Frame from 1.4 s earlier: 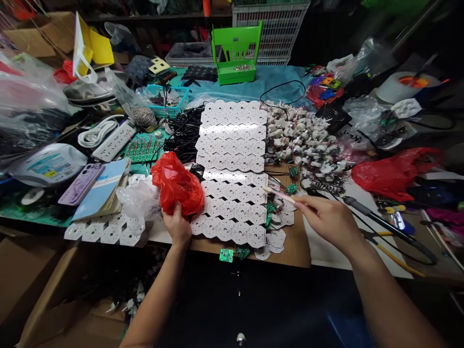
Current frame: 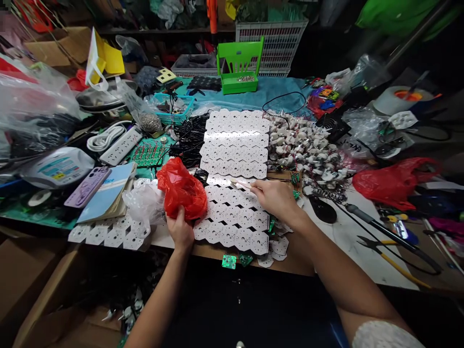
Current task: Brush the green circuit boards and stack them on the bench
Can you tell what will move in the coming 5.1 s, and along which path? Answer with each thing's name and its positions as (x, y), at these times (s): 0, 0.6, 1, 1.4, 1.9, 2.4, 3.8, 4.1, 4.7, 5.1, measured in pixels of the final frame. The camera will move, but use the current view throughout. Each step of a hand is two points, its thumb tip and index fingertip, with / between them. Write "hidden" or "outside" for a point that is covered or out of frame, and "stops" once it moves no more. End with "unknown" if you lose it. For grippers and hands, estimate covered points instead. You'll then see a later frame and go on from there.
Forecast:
red plastic bag: (181, 189) (183, 190) (184, 189) (182, 191) (182, 191) (183, 193) (174, 193) (183, 200) stops
pink toothbrush: (248, 186) (241, 188) (227, 185) (236, 194) (274, 197) (273, 198) (317, 201) (287, 199) (240, 196) (206, 215)
white circuit board panel: (234, 214) (234, 214) (234, 214) (234, 214) (234, 214) (234, 215) (265, 238) (254, 196) (241, 143) (241, 143)
left hand: (183, 202)/(175, 197) (184, 203)/(174, 197) (184, 203)/(174, 197) (184, 203)/(174, 197) (181, 205)/(174, 198) (182, 205)/(175, 199) (167, 201)/(166, 193) (176, 209)/(171, 201) (173, 213)/(169, 206) (176, 211)/(172, 204)
right hand: (254, 188)/(255, 189) (242, 183)/(244, 186) (231, 185)/(232, 187) (241, 194)/(243, 197) (268, 205)/(266, 209) (268, 207)/(265, 210) (302, 225)/(303, 221) unknown

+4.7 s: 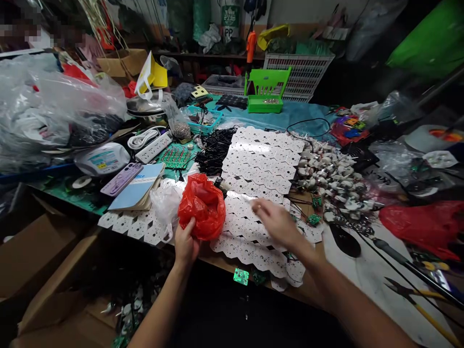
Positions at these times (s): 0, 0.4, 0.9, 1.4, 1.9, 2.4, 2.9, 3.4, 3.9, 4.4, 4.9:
red plastic bag: (202, 207) (204, 206) (189, 194) (204, 196) stops
pink toothbrush: (262, 209) (225, 222) (250, 230) (243, 252) (261, 258) (279, 265) (280, 273) (307, 278) (319, 263) (303, 249) (280, 237)
left hand: (194, 215)/(191, 207) (197, 213)/(193, 206) (184, 205)/(176, 199) (202, 211)/(194, 203) (203, 211)/(197, 205) (205, 211)/(196, 202) stops
right hand: (255, 203)/(248, 205) (235, 231)/(229, 218) (264, 239)/(256, 238) (256, 258)/(249, 252) (276, 266)/(267, 255) (300, 276)/(288, 264) (301, 280)/(287, 272) (329, 289)/(312, 277) (342, 275)/(328, 266) (326, 259)/(313, 252) (297, 244)/(288, 240)

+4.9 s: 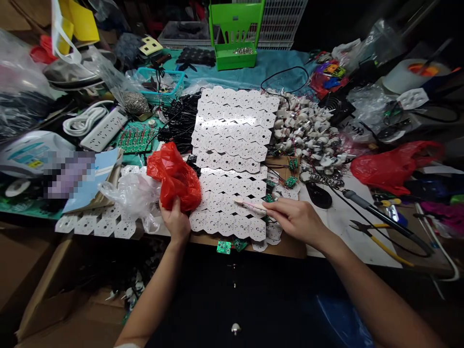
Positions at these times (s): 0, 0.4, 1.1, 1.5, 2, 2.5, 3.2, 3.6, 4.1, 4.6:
pink toothbrush: (256, 207) (240, 205) (224, 199) (238, 187) (254, 193) (270, 201) (286, 181) (285, 189) (264, 175) (268, 178)
right hand: (271, 210)/(264, 208) (253, 207)/(247, 204) (234, 200)/(230, 199) (246, 189)/(241, 187) (264, 195)/(259, 193) (284, 206)/(276, 204) (299, 185)/(292, 182) (292, 192)/(286, 190) (272, 179)/(268, 174) (275, 186)/(271, 182)

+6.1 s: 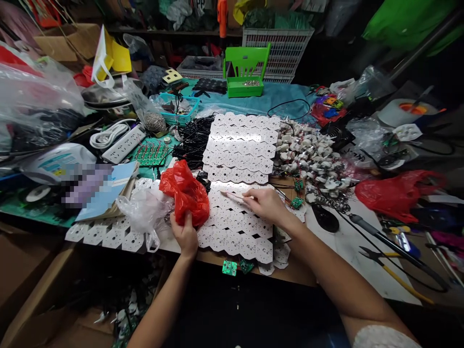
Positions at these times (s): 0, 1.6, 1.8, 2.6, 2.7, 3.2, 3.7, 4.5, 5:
pink toothbrush: (238, 196) hidden (349, 171) (209, 214) (208, 215) (230, 222) (227, 244) (259, 248) (280, 254)
white circuit board panel: (237, 220) hidden (277, 170) (243, 147) stops
left hand: (188, 209)/(183, 207) (181, 208)/(173, 202) (181, 210)/(173, 203) (179, 214)/(174, 207) (179, 214)/(174, 208) (173, 212)/(165, 204) (184, 211)/(176, 204) stops

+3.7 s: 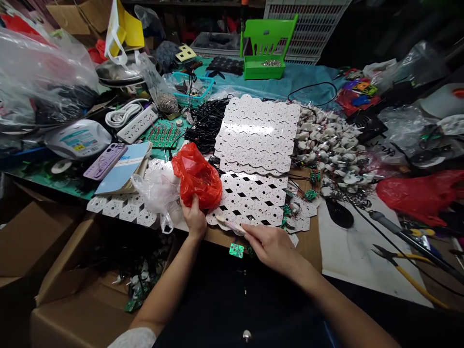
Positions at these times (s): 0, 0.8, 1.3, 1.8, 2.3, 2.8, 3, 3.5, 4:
pink toothbrush: (236, 227) (268, 234) (289, 242) (306, 258) (308, 235) (288, 228) (277, 215) (256, 210) (241, 207)
right hand: (248, 235)/(239, 228) (284, 244)/(272, 234) (308, 255)/(294, 243) (327, 269)/(311, 258) (324, 243)/(312, 236) (303, 233)/(290, 226) (294, 221)/(283, 214) (269, 216)/(261, 211) (252, 208)/(244, 204)

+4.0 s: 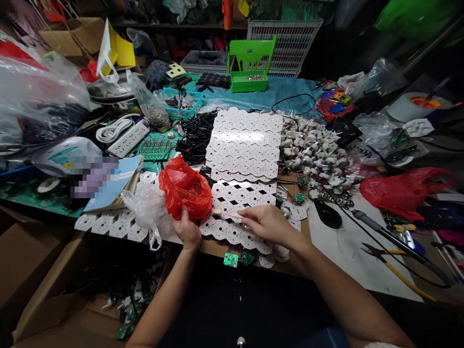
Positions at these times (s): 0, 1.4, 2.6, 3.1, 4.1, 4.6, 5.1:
pink toothbrush: (232, 215) (281, 204) (294, 200) (275, 195) (269, 187) (256, 180) (241, 179)
right hand: (243, 215)/(235, 212) (291, 211)/(283, 205) (302, 205)/(294, 200) (285, 201)/(279, 196) (276, 190)/(269, 184) (265, 184)/(259, 182) (246, 182)/(243, 182)

